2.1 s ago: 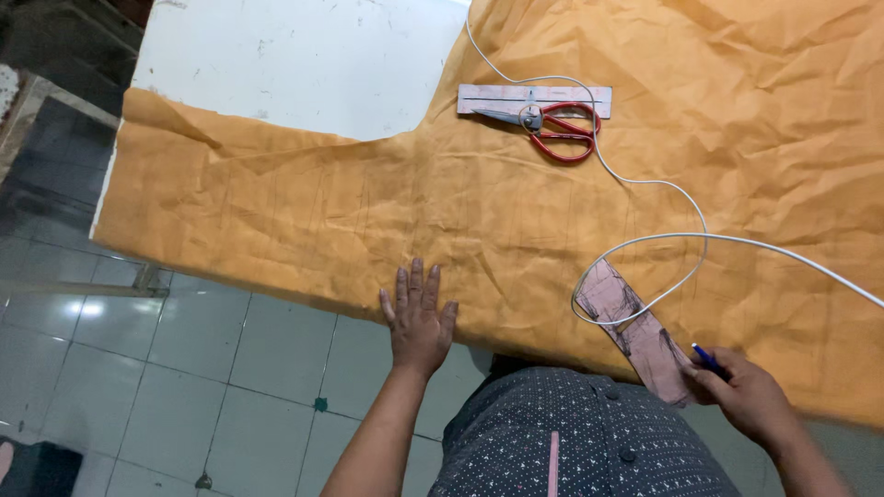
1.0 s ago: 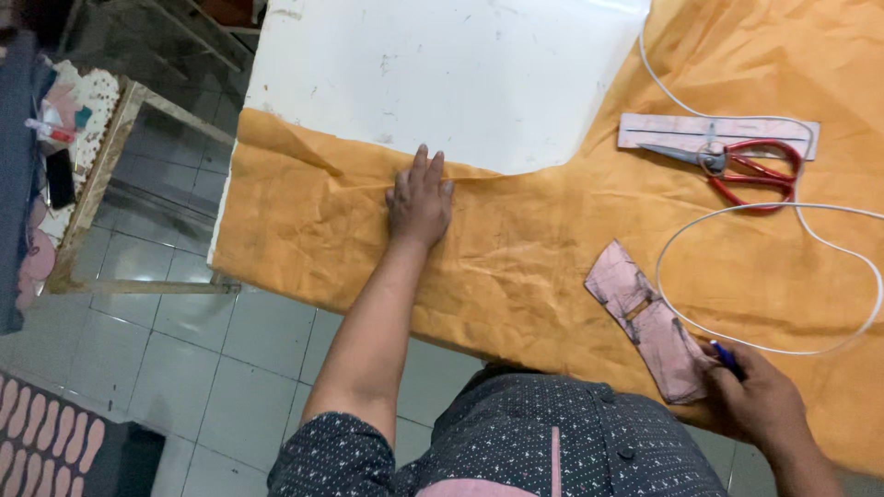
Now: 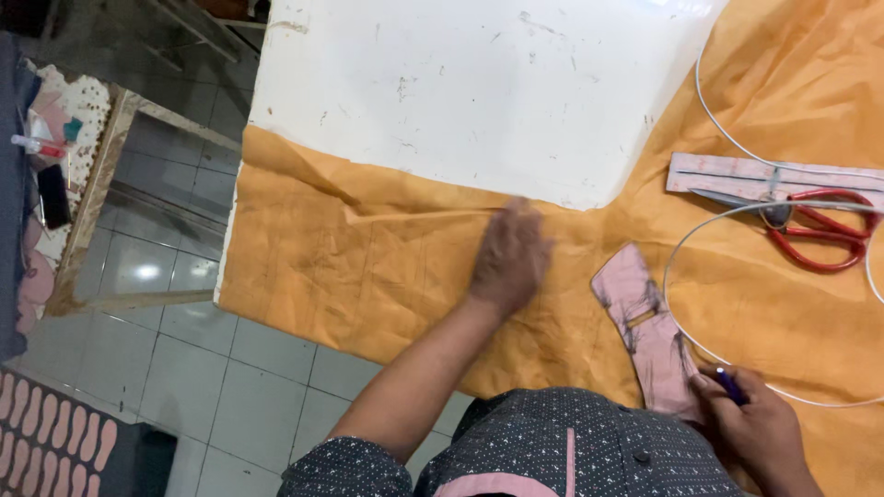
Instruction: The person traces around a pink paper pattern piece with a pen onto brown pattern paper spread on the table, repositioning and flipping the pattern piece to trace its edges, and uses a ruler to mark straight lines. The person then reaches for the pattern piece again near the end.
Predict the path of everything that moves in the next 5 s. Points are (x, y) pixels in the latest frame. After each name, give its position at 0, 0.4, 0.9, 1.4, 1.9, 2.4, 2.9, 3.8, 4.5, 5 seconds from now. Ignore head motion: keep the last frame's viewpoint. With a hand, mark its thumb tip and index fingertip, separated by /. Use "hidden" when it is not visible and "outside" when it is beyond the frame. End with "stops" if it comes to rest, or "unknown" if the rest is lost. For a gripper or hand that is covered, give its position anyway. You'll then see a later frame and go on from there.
pink paper pattern piece with slot: (652, 334) (639, 268) (641, 263) (641, 263) (641, 263) (641, 263) (634, 268) (688, 190) (651, 294) (687, 157)
blue pen: (732, 387) (688, 329) (742, 205) (674, 309) (707, 154) (728, 164) (651, 304) (746, 226) (711, 292) (733, 184)
red-handled scissors: (790, 220) (790, 220) (827, 173) outside stops
pink paper ruler strip with black line: (779, 181) (779, 181) (828, 143) outside stops
left hand: (551, 240)/(538, 212) (561, 240)/(553, 192) (555, 229)/(548, 185) (560, 217)/(554, 183) (656, 120)/(653, 89) (636, 121)/(650, 114) (628, 138)/(647, 108) (620, 149)/(650, 110) (653, 107)/(647, 93) (646, 90)/(656, 60)
right hand: (701, 382)/(707, 370) (676, 327)/(675, 299) (731, 207)/(756, 175) (674, 315)/(688, 278) (690, 164)/(712, 121) (722, 167)/(749, 141) (638, 313)/(645, 303) (699, 237)/(696, 241) (662, 303)/(666, 276) (689, 199)/(710, 195)

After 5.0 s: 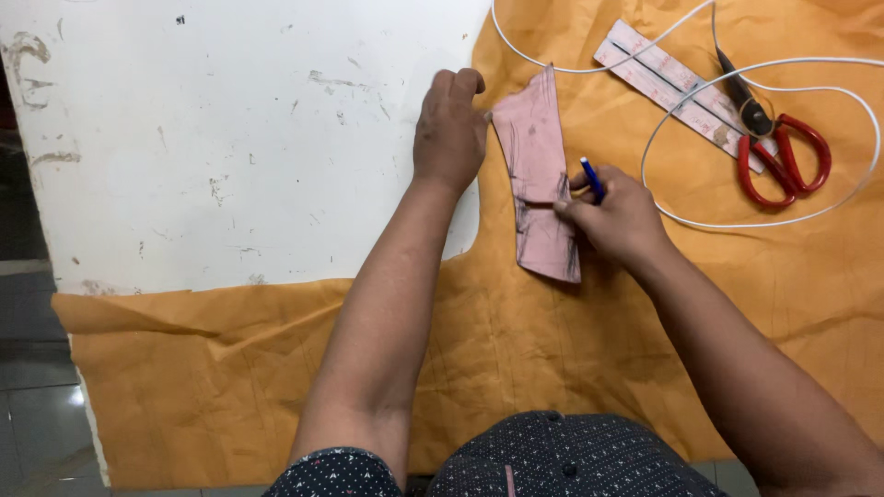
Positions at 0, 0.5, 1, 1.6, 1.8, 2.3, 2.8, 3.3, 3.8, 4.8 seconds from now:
pink paper pattern piece with slot: (539, 177) (522, 161) (517, 159) (522, 160) (522, 158) (524, 160) (524, 160) (534, 165) (562, 180) (529, 167)
blue pen: (593, 179) (567, 165) (568, 160) (576, 158) (573, 159) (598, 76) (631, 25) (587, 66) (671, 186) (583, 201)
left hand: (482, 113)/(478, 86) (490, 201)/(489, 160) (492, 200)/(489, 155) (493, 201)/(497, 154) (499, 201)/(498, 153) (500, 204)/(497, 154) (501, 204)/(499, 159) (495, 194)/(497, 150) (498, 200)/(495, 155) (503, 198)/(500, 153)
right hand: (560, 206)/(578, 193) (538, 192)/(558, 181) (534, 191)/(558, 176) (540, 186)/(560, 171) (540, 185)/(561, 169) (566, 92)/(586, 72) (580, 50)/(594, 49) (549, 97)/(561, 109) (695, 222)/(593, 185) (549, 222)/(569, 220)

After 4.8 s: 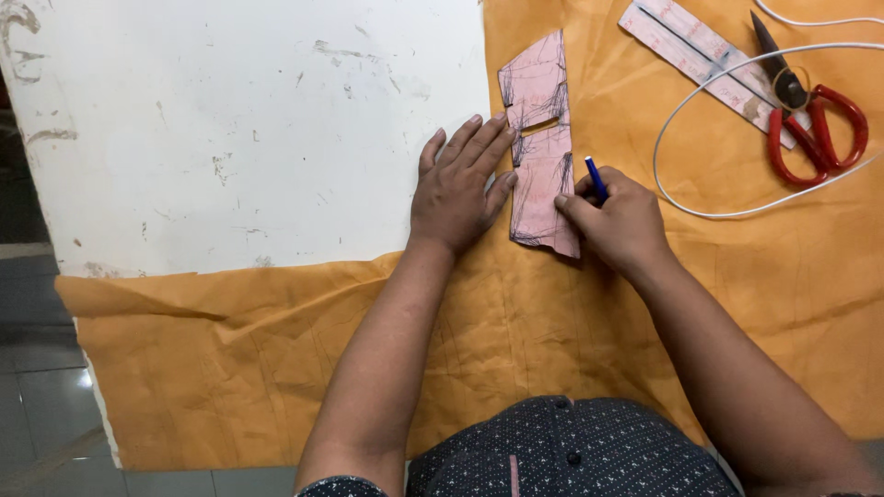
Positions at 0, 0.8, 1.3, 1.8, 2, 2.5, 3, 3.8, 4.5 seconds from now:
pink paper pattern piece with slot: (540, 144) (536, 134) (534, 132) (538, 134) (537, 135) (536, 134) (535, 136) (515, 110) (515, 110)
blue pen: (597, 179) (588, 168) (585, 166) (585, 170) (584, 171) (584, 169) (581, 165) (512, 185) (512, 182)
left hand: (512, 176)/(510, 129) (507, 175)/(504, 125) (504, 172)/(504, 125) (503, 172)/(503, 125) (505, 172)/(505, 127) (505, 172)/(509, 137) (522, 193)/(518, 148) (583, 238)/(586, 206) (583, 238)/(587, 208)
right hand: (561, 201)/(581, 200) (557, 192)/(581, 192) (554, 190)/(578, 194) (556, 193)/(579, 196) (556, 194)/(581, 199) (554, 193)/(579, 198) (554, 194)/(583, 195) (496, 203)/(504, 198) (500, 194)/(514, 187)

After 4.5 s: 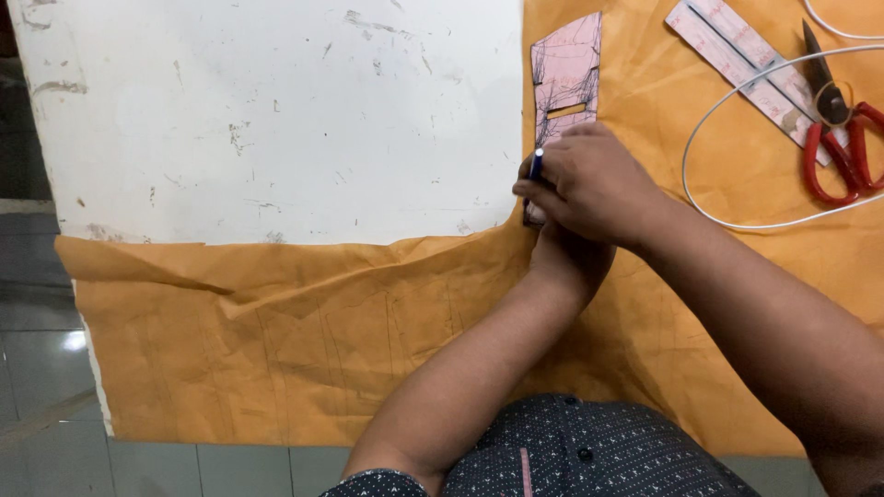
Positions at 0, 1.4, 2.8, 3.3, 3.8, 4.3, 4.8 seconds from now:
blue pen: (533, 174) (541, 33) (623, 30) (637, 39) (634, 78) (631, 146) (626, 261)
left hand: (595, 237)/(602, 207) (562, 153)/(575, 116) (548, 157)/(554, 100) (548, 159)/(554, 104) (546, 156)/(555, 108) (552, 152)/(555, 107) (541, 189)/(559, 105)
right hand: (520, 185)/(534, 179) (523, 48)/(544, 54) (603, 35)/(611, 35) (619, 45)/(622, 44) (609, 80)/(621, 76) (610, 145)/(619, 136) (608, 262)/(613, 252)

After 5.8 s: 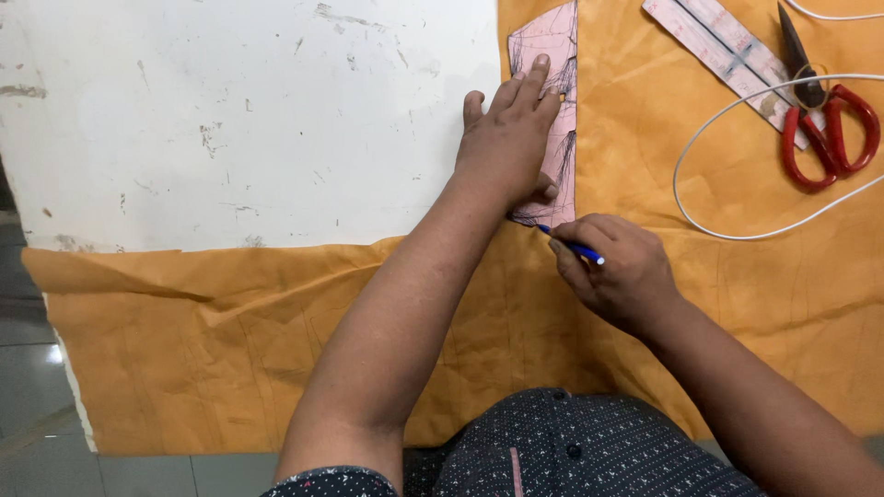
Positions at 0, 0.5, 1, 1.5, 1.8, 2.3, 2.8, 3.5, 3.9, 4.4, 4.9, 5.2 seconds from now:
pink paper pattern piece with slot: (559, 127) (559, 127) (559, 127) (559, 127) (555, 124) (579, 144) (601, 156) (632, 115) (639, 113) (641, 115) (646, 123) (645, 127)
blue pen: (572, 244) (601, 91) (585, 94) (641, 113) (620, 121) (666, 200) (656, 114) (686, 79) (679, 132) (689, 127) (694, 133) (693, 138)
left hand: (543, 194)/(555, 94) (529, 159)/(543, 60) (531, 160)/(543, 61) (528, 159)/(540, 69) (527, 158)/(525, 69) (506, 124)/(507, 54) (553, 122)/(556, 87) (583, 140)/(589, 98) (588, 158)/(595, 97) (589, 173)/(599, 97) (591, 183)/(597, 105) (589, 184)/(596, 110)
right hand: (556, 248)/(559, 237) (582, 95)/(580, 95) (566, 99)/(572, 90) (622, 104)/(618, 104) (596, 143)/(588, 139) (639, 206)/(619, 192) (601, 132)/(609, 110) (636, 95)/(661, 76) (649, 150)/(659, 113) (651, 156)/(652, 121) (649, 167)/(654, 132) (648, 172)/(653, 134)

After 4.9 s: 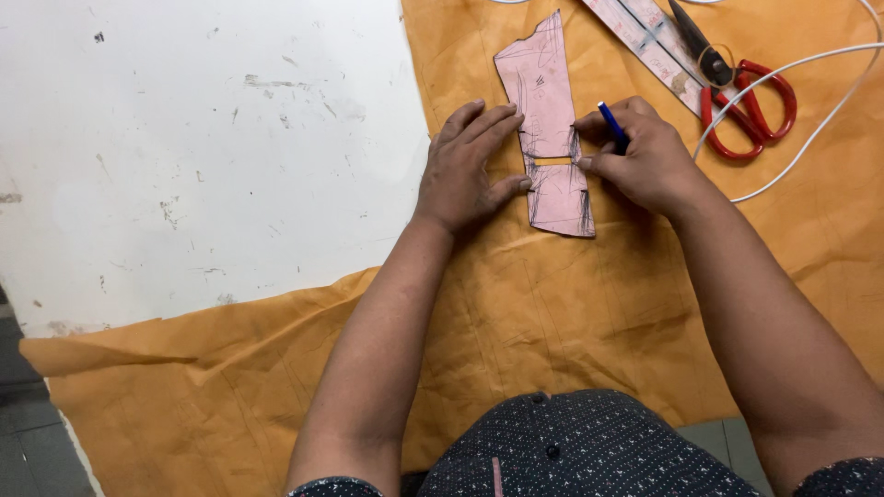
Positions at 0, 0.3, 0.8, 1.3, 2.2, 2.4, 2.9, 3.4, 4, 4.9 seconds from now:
blue pen: (613, 126) (614, 130) (611, 133) (611, 136) (594, 117) (595, 112) (535, 188) (545, 160) (536, 86) outside
left hand: (529, 187)/(517, 116) (527, 189)/(517, 120) (526, 188)/(516, 124) (531, 203)/(515, 128) (547, 196)/(552, 180) (580, 209)/(567, 172) (594, 232)/(598, 197) (588, 224)/(588, 192) (570, 154)/(547, 126) (551, 166)/(553, 102)
right hand: (579, 163)/(579, 130) (580, 168)/(578, 132) (579, 170)/(578, 129) (579, 171)/(575, 128) (584, 138)/(579, 122) (573, 131)/(576, 120) (523, 203)/(534, 195) (528, 169)/(535, 159) (516, 94)/(532, 88) (579, 0)/(582, 5)

